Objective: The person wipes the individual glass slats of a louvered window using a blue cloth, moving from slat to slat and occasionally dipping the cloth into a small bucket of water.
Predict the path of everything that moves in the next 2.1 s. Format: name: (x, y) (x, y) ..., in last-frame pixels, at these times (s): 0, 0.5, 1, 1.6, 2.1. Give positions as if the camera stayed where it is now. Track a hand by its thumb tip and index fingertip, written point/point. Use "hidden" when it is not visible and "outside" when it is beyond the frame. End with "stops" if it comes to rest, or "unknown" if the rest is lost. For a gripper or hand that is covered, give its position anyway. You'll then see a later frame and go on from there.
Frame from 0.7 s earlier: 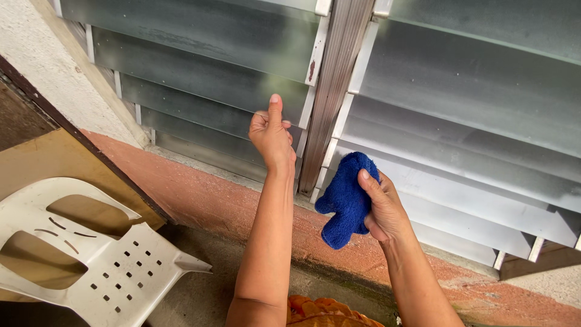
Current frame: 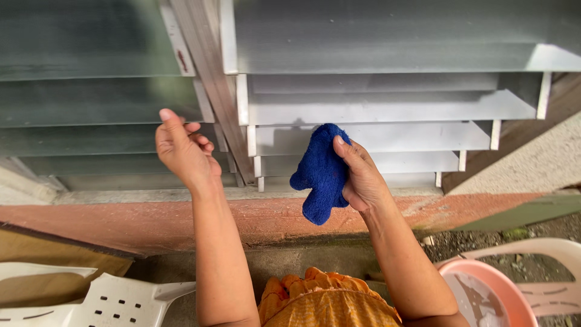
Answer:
blue cloth: (321, 173) (332, 183) (356, 201) (424, 262) (551, 298)
left hand: (163, 113)/(183, 127) (179, 141)/(198, 152) (305, 174)/(307, 179) (434, 244)/(432, 241) (555, 283)/(527, 275)
right hand: (338, 139)/(325, 142) (347, 158)/(336, 154) (362, 189)/(357, 180) (422, 256)/(424, 248) outside

